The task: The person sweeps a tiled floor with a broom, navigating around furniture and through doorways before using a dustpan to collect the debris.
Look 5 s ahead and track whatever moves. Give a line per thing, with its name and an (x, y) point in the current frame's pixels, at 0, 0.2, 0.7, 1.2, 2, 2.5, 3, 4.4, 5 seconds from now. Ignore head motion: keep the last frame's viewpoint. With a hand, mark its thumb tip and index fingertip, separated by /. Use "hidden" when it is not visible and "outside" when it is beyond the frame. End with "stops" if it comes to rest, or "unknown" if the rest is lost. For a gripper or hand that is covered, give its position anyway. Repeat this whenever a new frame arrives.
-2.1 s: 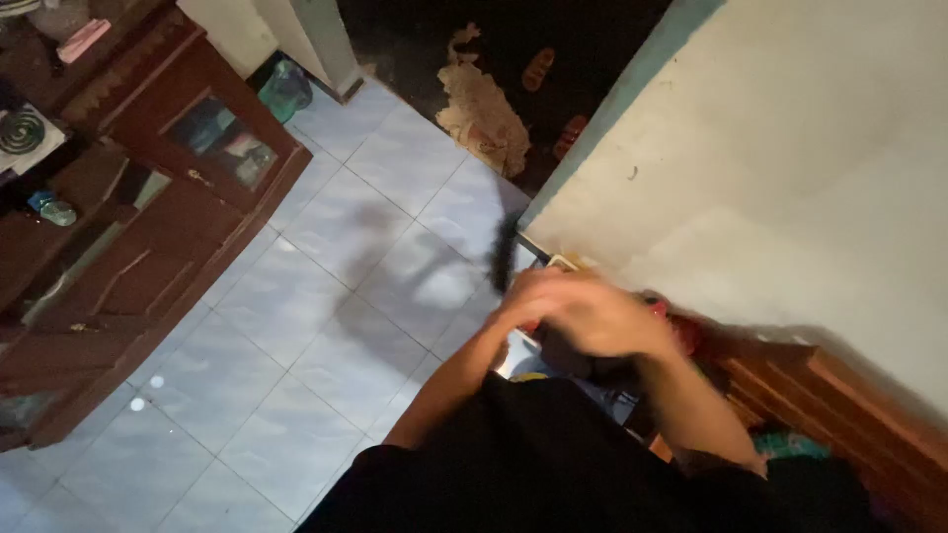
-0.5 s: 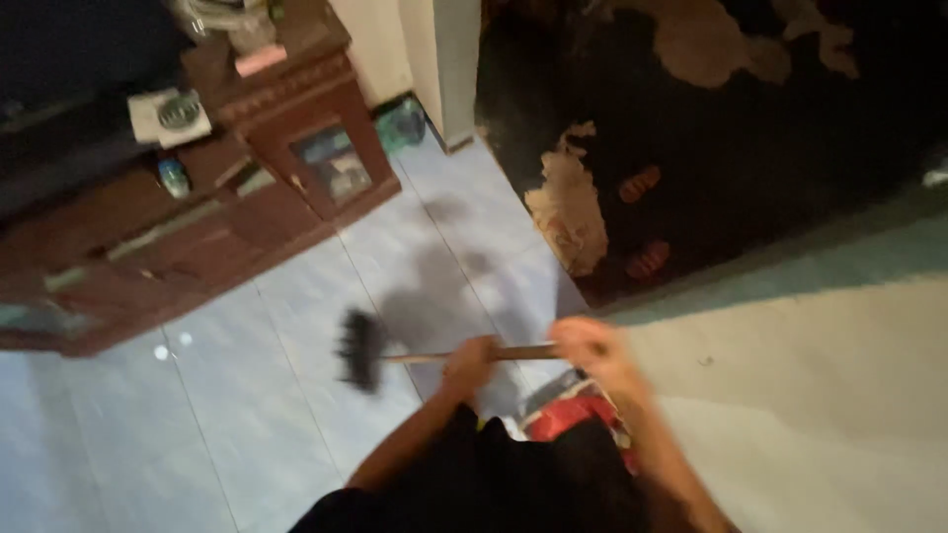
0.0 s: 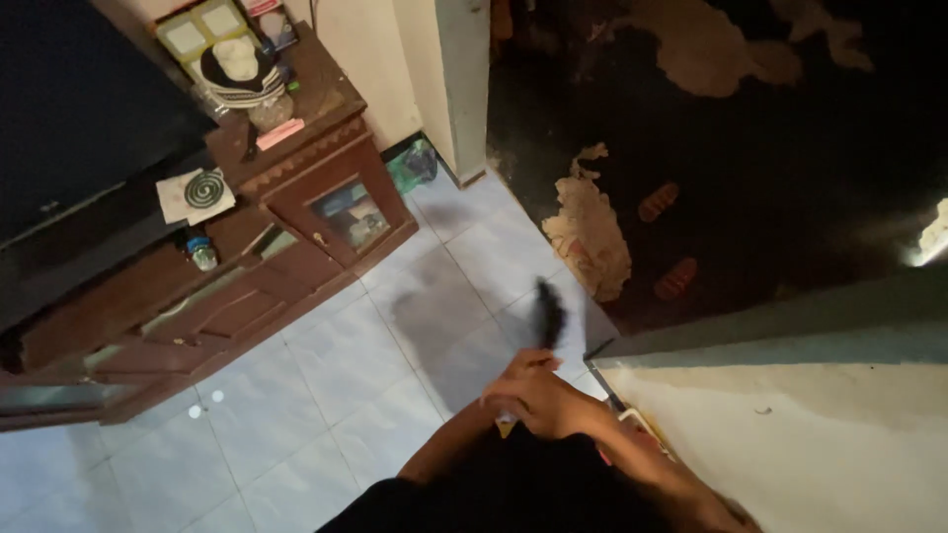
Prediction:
broom with black bristles and wooden handle: (547, 329) (452, 351) (561, 278) (504, 290) (503, 154) (448, 208) (538, 110) (365, 151) (274, 232)
left hand: (547, 375)/(552, 358) (502, 380)/(498, 370) (612, 271)/(614, 269) (537, 298)/(533, 296) (526, 203)/(518, 192) (492, 207)/(488, 207) (538, 144)/(534, 142) (409, 146)/(395, 137) (317, 231)/(313, 236)
right hand: (514, 406)/(492, 397) (495, 399)/(485, 404) (667, 220)/(640, 223) (566, 257)/(553, 261) (508, 178)/(494, 185) (536, 160)/(526, 164) (543, 92)/(535, 104) (368, 23)/(365, 35) (276, 176)/(275, 186)

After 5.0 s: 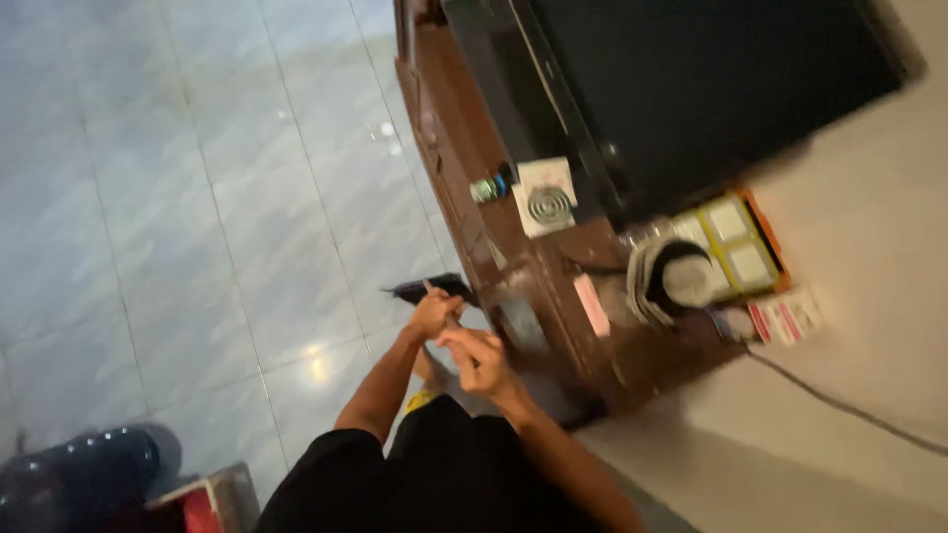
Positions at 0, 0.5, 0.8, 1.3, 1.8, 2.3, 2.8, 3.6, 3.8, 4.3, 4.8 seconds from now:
broom with black bristles and wooden handle: (436, 292) (366, 200) (338, 222) (309, 170) (340, 311) (238, 236) (196, 369) (86, 329) (68, 202) outside outside
left hand: (461, 314)/(457, 308) (426, 235)/(430, 228) (409, 239)/(405, 237) (402, 159)/(402, 143) (391, 258)/(383, 270) (306, 192)/(299, 187) (282, 308)/(274, 312) (209, 293)/(198, 286) (178, 209)/(169, 208) (85, 273)/(80, 264) outside
right hand: (450, 346)/(440, 341) (423, 202)/(410, 203) (349, 200)/(337, 197) outside (357, 247)/(366, 241) (222, 130)/(241, 139) (182, 350)/(198, 352) (66, 269)/(79, 272) (14, 262)/(28, 260) outside outside

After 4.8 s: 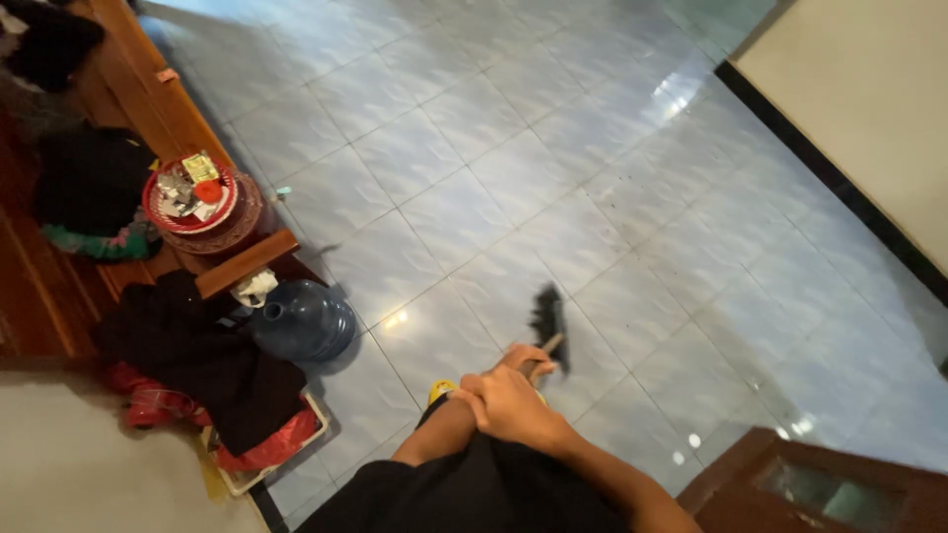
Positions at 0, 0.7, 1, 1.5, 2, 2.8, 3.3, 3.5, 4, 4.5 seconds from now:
broom with black bristles and wooden handle: (548, 345) (477, 242) (558, 158) (385, 104) (534, 27) (615, 31) outside outside outside outside
left hand: (551, 366)/(543, 357) (516, 288)/(521, 277) (563, 215)/(562, 208) (430, 168)/(431, 164) (539, 120)/(548, 109) (592, 82)/(593, 82) (501, 47)/(505, 48) (532, 58)/(537, 59) outside (623, 21)/(621, 24)
right hand: (461, 392)/(473, 398) (528, 252)/(529, 261) (503, 153)/(504, 159) (437, 114)/(440, 118) outside outside outside outside outside outside

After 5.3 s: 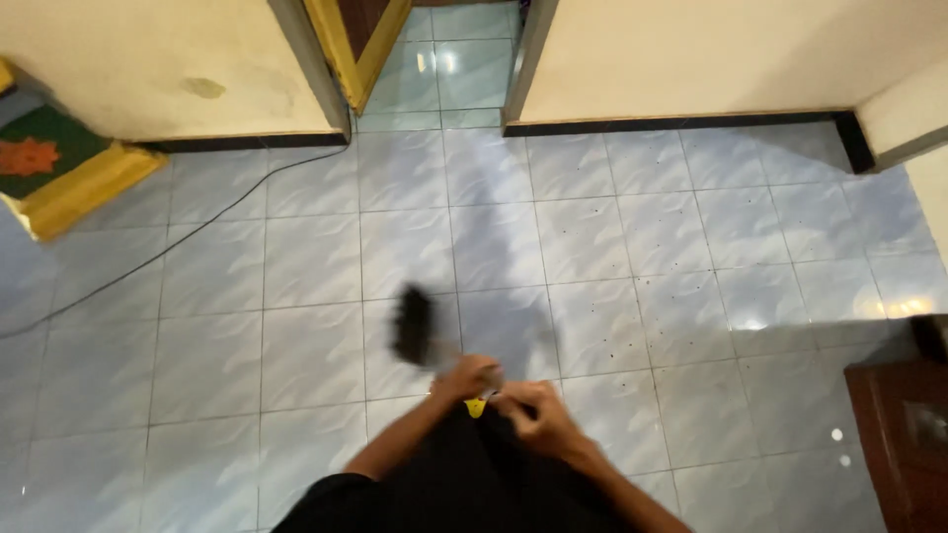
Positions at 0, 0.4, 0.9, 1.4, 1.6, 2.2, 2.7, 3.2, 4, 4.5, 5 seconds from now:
broom with black bristles and wooden handle: (441, 352) (563, 248) (488, 235) (526, 123) (405, 120) (538, 45) (500, 59) outside outside (701, 11) outside
left hand: (499, 378)/(498, 369) (587, 302)/(583, 301) (526, 284)/(525, 277) (563, 188)/(569, 184) (453, 181)/(455, 172) (542, 129)/(539, 127) (511, 142)/(512, 138) (591, 77)/(597, 71) (650, 55)/(644, 58) (683, 76)/(675, 84) (731, 48)/(723, 57)
right hand: (492, 399)/(494, 406) (537, 298)/(550, 306) (552, 263)/(551, 264) (589, 94)/(600, 115) (493, 120)/(491, 133) (475, 9)/(485, 21) (527, 45)/(524, 45) outside outside outside outside

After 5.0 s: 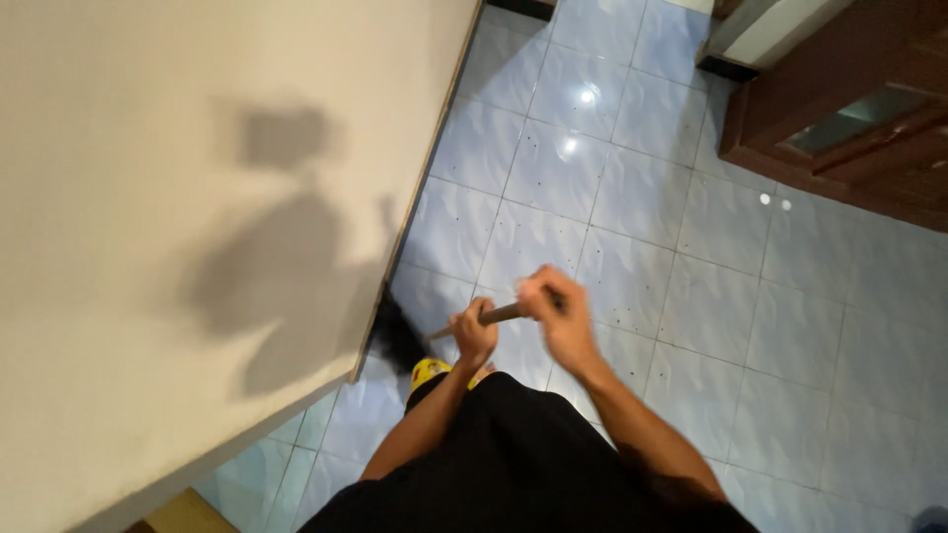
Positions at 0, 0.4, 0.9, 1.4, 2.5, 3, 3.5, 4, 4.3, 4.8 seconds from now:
broom with black bristles and wooden handle: (447, 330) (476, 179) (485, 113) (594, 159) (508, 489) (530, 516) outside (684, 502) outside outside
left hand: (494, 303)/(495, 306) (495, 208)/(495, 211) (523, 160)/(524, 164) (595, 241)/(600, 240) outside (483, 511)/(482, 501) outside (617, 505)/(614, 498) outside outside
right hand: (521, 294)/(525, 316) (453, 236)/(468, 257) (539, 102)/(531, 121) (614, 285)/(603, 314) outside outside outside outside outside outside

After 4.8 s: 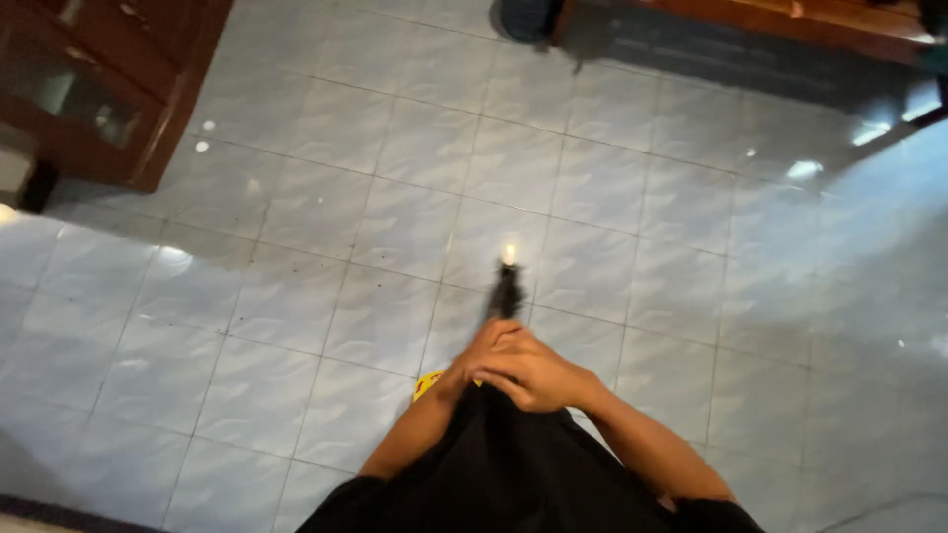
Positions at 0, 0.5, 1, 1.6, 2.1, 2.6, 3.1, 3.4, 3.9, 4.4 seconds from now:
broom with black bristles and wooden handle: (507, 303) (383, 254) (413, 147) (369, 50) (351, 40) outside outside (210, 5) outside outside
left hand: (513, 338)/(515, 332) (452, 268)/(453, 251) (440, 192)/(444, 188) (438, 73)/(447, 61) (408, 75)/(407, 91) (367, 8)/outside (320, 38)/(309, 21) (284, 22)/(284, 17) outside outside
right hand: (486, 371)/(472, 368) (511, 221)/(513, 235) (384, 187)/(374, 190) outside outside/(380, 3) outside outside outside outside outside

